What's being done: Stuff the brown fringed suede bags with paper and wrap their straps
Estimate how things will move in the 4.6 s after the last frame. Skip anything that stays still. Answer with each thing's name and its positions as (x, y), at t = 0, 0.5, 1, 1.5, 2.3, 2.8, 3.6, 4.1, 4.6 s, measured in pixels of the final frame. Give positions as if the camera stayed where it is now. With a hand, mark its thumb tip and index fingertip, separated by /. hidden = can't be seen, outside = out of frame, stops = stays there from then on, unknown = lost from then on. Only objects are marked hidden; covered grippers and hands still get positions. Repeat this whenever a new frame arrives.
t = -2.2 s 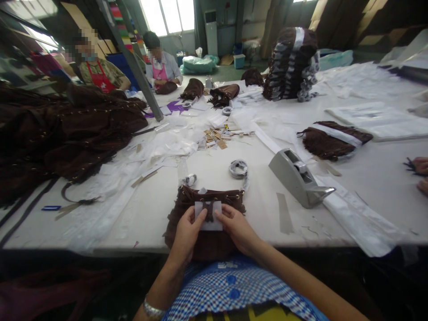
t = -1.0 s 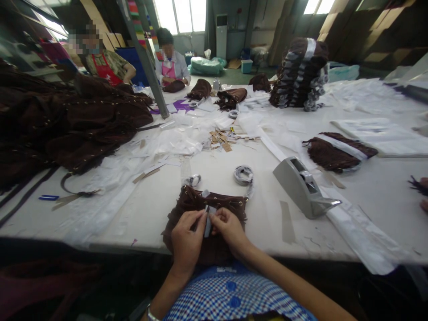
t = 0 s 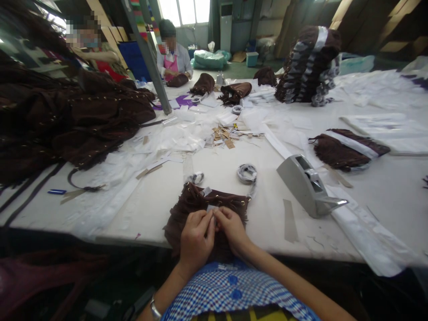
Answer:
small white wrapping paper: (211, 211) (209, 222) (207, 222) (209, 218) (204, 217) stops
left hand: (211, 220)/(215, 212) (209, 216)/(213, 215) (209, 217)/(209, 218) (212, 219)/(210, 215) (208, 214)/(203, 210) (207, 215)/(202, 211) (208, 215)/(203, 212) (208, 214)/(206, 212) (207, 216)/(205, 215)
right hand: (214, 209)/(215, 218) (212, 212)/(212, 218) (211, 218)/(213, 220) (215, 217)/(214, 220) (318, 188)/(313, 183) (339, 189)/(333, 193) (336, 210)/(336, 214) (217, 215)/(217, 217) (203, 212)/(209, 219)

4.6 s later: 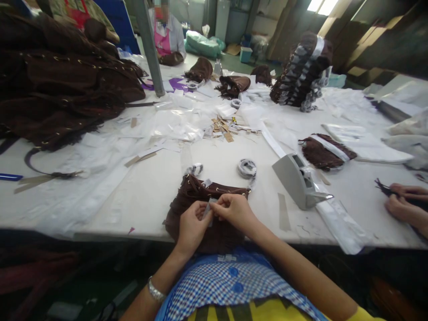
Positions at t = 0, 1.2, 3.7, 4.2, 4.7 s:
right hand: (211, 204)/(216, 211) (223, 211)/(219, 211) (325, 186)/(318, 191) (350, 194)/(338, 196) (320, 204)/(315, 208)

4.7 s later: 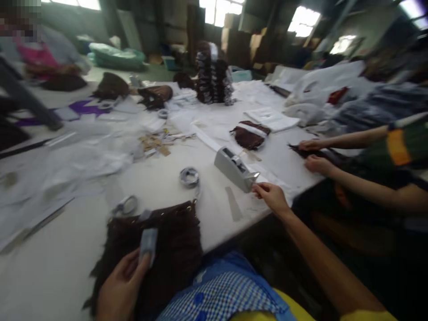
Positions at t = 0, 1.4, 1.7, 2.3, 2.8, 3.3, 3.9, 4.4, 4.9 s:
brown fringed suede bag: (152, 257) (152, 257) (152, 257) (152, 257) (163, 239) (165, 243) (162, 227) (160, 236) (160, 226)
small white wrapping paper: (148, 245) (139, 256) (138, 258) (154, 214) stops
coiled paper-wrapped strap: (189, 177) (189, 177) (189, 177) (189, 177) (189, 177) (186, 171) (160, 209) hidden hidden
left hand: (156, 256)/(149, 248) (142, 263)/(146, 252) (142, 262)/(146, 251) (134, 249)/(129, 234) (165, 278)/(172, 255) (157, 206)/(158, 201) (157, 214)/(163, 212) (155, 199)/(155, 200) (173, 252)/(181, 232)
right hand: (250, 185)/(251, 189) (153, 254)/(147, 236) (154, 255)/(150, 224) (174, 231)/(168, 213) (201, 222)/(192, 208) (181, 169)/(186, 159) (156, 205)/(150, 211) (173, 210)/(166, 208) (162, 200)/(164, 199)

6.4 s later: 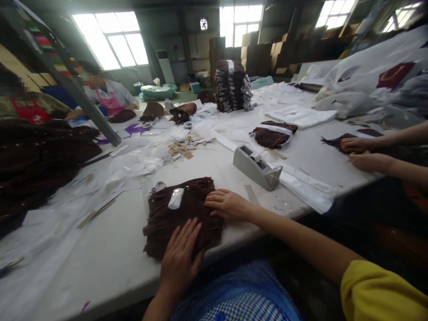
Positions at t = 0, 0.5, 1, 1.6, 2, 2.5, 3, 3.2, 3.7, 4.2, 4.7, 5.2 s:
left hand: (199, 245)/(201, 225) (199, 245)/(201, 225) (200, 247)/(201, 224) (216, 191)/(217, 188) (208, 181)/(207, 183) (206, 182)/(205, 184) (215, 193)/(214, 193) (209, 185)/(208, 186) (215, 195)/(217, 193) (212, 194)/(212, 174) (212, 194)/(211, 175) (202, 182)/(201, 175)
right hand: (212, 214)/(204, 205) (218, 201)/(210, 199) (222, 192)/(219, 189) (217, 194)/(217, 192) (217, 192)/(216, 193) (217, 193)/(217, 194) (215, 192)/(215, 193) (216, 191)/(217, 193) (215, 191)/(216, 192) (213, 194)/(211, 191) (215, 193)/(212, 190) (217, 194)/(215, 193)

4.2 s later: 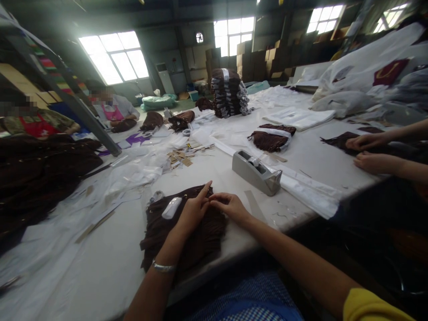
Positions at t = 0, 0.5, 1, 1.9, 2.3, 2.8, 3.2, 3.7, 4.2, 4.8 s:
left hand: (210, 203)/(209, 182) (210, 202)/(208, 183) (199, 191)/(198, 183) (210, 192)/(206, 192) (214, 196)/(210, 196) (209, 192)/(205, 192) (215, 201)/(211, 199) (212, 195)/(213, 194) (215, 197)/(212, 192) (214, 198)/(211, 191)
right hand: (211, 203)/(209, 200) (213, 201)/(210, 199) (215, 202)/(213, 202) (227, 190)/(222, 190) (217, 198)/(215, 193) (218, 197)/(217, 199) (217, 197)/(215, 199) (229, 185)/(229, 203) (217, 196)/(215, 194) (215, 197)/(214, 198)

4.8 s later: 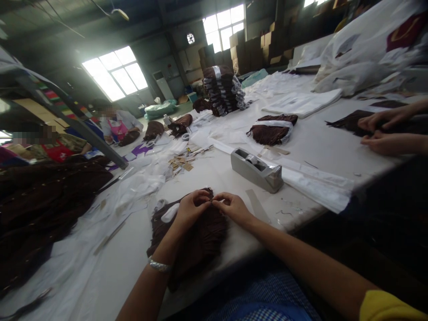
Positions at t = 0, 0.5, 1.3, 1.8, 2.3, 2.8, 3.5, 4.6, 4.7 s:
left hand: (212, 203)/(209, 195) (203, 191)/(196, 179) (212, 200)/(210, 204) (216, 206)/(216, 201) (214, 207)/(210, 206) (207, 200)/(204, 202) (210, 204)/(205, 205) (204, 196)/(204, 197) (207, 199)/(206, 198)
right hand: (213, 202)/(213, 202) (222, 191)/(221, 188) (213, 205)/(213, 202) (225, 189)/(221, 192) (214, 203)/(214, 203) (215, 202)/(215, 204) (213, 203)/(212, 202) (213, 206)/(211, 195) (213, 206)/(211, 198)

